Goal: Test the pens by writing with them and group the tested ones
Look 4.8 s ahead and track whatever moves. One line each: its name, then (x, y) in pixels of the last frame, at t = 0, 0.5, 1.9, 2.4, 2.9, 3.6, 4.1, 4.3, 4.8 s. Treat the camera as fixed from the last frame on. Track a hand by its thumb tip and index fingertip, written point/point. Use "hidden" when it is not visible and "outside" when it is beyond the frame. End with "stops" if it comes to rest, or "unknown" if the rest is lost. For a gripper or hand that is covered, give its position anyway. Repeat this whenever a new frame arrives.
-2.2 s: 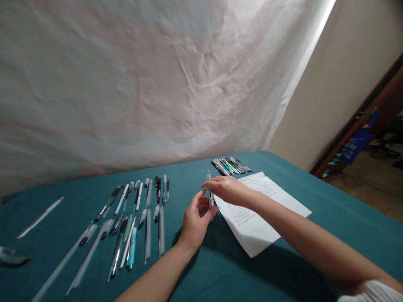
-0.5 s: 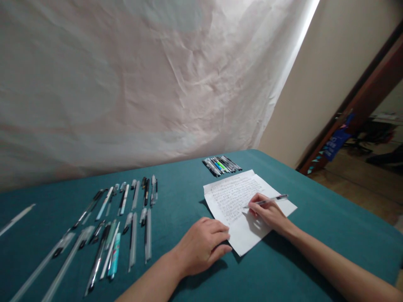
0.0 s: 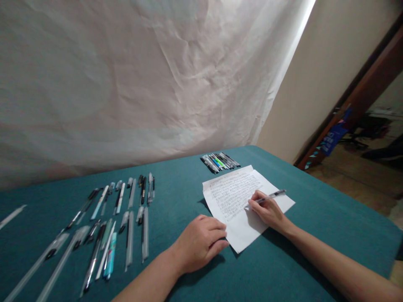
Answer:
clear retractable pen with dark clip: (267, 198) (266, 199) (266, 199) (267, 199) (267, 199) (242, 215) (210, 205) (206, 202) (212, 181)
left hand: (229, 246)/(232, 240) (229, 244)/(233, 239) (228, 243)/(232, 238) (228, 245)/(231, 239) (228, 243)/(231, 238) (229, 250)/(232, 221) (222, 234)/(223, 224) (220, 232)/(220, 218) (216, 228)/(213, 203)
right hand: (250, 201)/(253, 206) (250, 203)/(253, 207) (251, 202)/(254, 207) (251, 201)/(254, 207) (251, 202)/(254, 207) (229, 206)/(224, 204) (203, 196)/(203, 196) (207, 191)/(198, 179) (207, 173)/(207, 175)

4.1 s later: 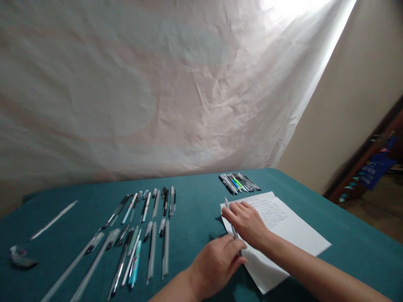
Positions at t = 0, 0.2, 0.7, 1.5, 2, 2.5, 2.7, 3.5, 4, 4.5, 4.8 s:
clear retractable pen with dark clip: (234, 227) (230, 223) (236, 202) (251, 182) stops
clear pen with blue clicker: (172, 203) (172, 203) (172, 203) (172, 203) (172, 203) (170, 208) (170, 208) (189, 222) (194, 219) (200, 216) (208, 205)
frosted pen grip section: hidden hidden hidden hidden hidden hidden hidden (179, 202) (188, 205) stops
left hand: (247, 261)/(248, 251) (245, 260)/(245, 243) (240, 254)/(238, 226) (236, 252)/(236, 237) (233, 249)/(233, 236) (224, 242)/(226, 231) (224, 242)/(226, 231) (222, 240)/(225, 231) (202, 228)/(199, 216) (196, 230)/(195, 222) (203, 216)/(205, 216)
right hand: (225, 216)/(226, 216) (229, 211)/(222, 198) (230, 193)/(229, 195) (250, 178)/(251, 178) (194, 193)/(192, 193) (168, 201)/(164, 198) (167, 203)/(166, 201) (186, 211)/(183, 214) (202, 203)/(196, 200) (207, 215)/(202, 207) (211, 187)/(209, 187)

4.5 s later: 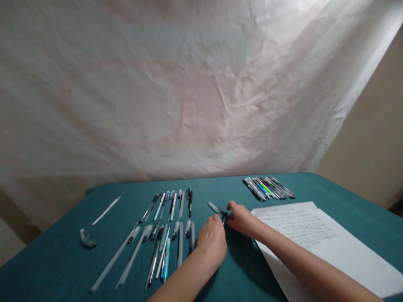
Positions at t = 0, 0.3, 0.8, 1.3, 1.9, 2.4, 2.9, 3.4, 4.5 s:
clear pen with blue clicker: (225, 220) (234, 209) (236, 210) (235, 215) (236, 222) (235, 218) stops
thin black ink refill: hidden (239, 182) (242, 183) (235, 197) (235, 206) (234, 204) stops
left hand: (222, 234)/(221, 226) (230, 221)/(232, 221) (235, 222)/(238, 219) (236, 221)/(238, 218) (238, 227)/(239, 222) stops
right hand: (233, 220)/(227, 211) (237, 191)/(235, 190) (239, 189)/(239, 191) (240, 203)/(235, 204) (217, 205)/(215, 208) (225, 193)/(222, 194) (237, 183)/(232, 179) (236, 187)/(232, 184) (217, 209)/(215, 207)

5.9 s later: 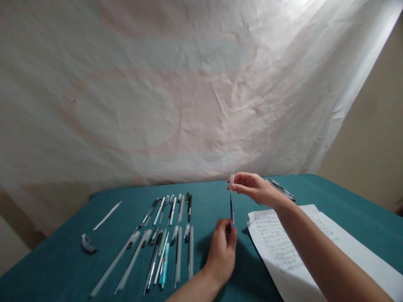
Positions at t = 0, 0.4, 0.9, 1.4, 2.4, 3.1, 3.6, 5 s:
clear pen with blue clicker: (232, 218) (232, 215) (235, 214) (239, 214) (240, 213) (239, 212) (238, 215) (231, 212)
frosted pen grip section: (232, 182) (229, 197) (235, 201) (241, 204) (242, 203) (241, 202) (240, 205) (231, 199)
right hand: (233, 188)/(230, 187) (232, 205)/(231, 204) (235, 212)/(237, 210) (239, 201)/(239, 203) (243, 198)/(240, 200) (243, 197)/(234, 197) (242, 198)/(236, 199) (228, 208)/(222, 208)

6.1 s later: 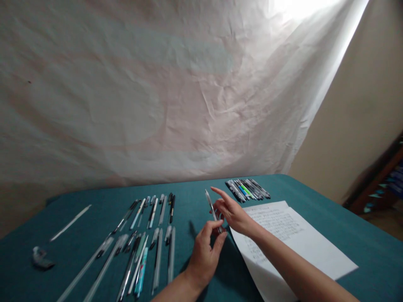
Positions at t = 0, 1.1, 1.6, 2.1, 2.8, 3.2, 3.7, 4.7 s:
clear pen with blue clicker: (213, 212) (306, 218) (303, 242) (313, 243) stops
frosted pen grip section: (208, 196) (287, 217) (280, 238) (291, 247) stops
left hand: (224, 235)/(224, 224) (244, 266)/(249, 242) (250, 276)/(256, 261) (251, 277)/(255, 263) (253, 285)/(258, 267) stops
right hand: (216, 203)/(210, 192) (298, 218)/(292, 218) (285, 238)/(281, 237) (291, 240)/(297, 248) (290, 242)/(296, 250) stops

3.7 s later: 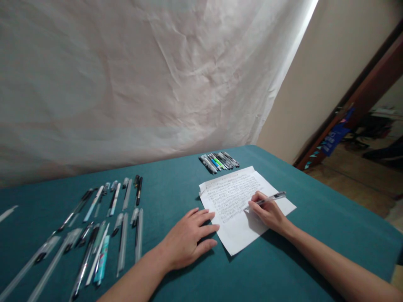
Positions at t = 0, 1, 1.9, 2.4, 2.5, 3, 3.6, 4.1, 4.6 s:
clear pen with blue clicker: (266, 200) (266, 201) (266, 201) (267, 201) (266, 201) (267, 199) (232, 215) (202, 203) (195, 197)
frosted pen grip section: (250, 207) (249, 208) (249, 207) (250, 206) (250, 207) (250, 205) (223, 195) (197, 185) (188, 182)
right hand: (249, 202)/(254, 207) (250, 204)/(254, 208) (250, 202)/(254, 207) (250, 202)/(254, 207) (249, 202)/(254, 207) (251, 200)/(255, 206) (222, 206)/(220, 204) (196, 198)/(198, 197) (191, 197)/(194, 197)

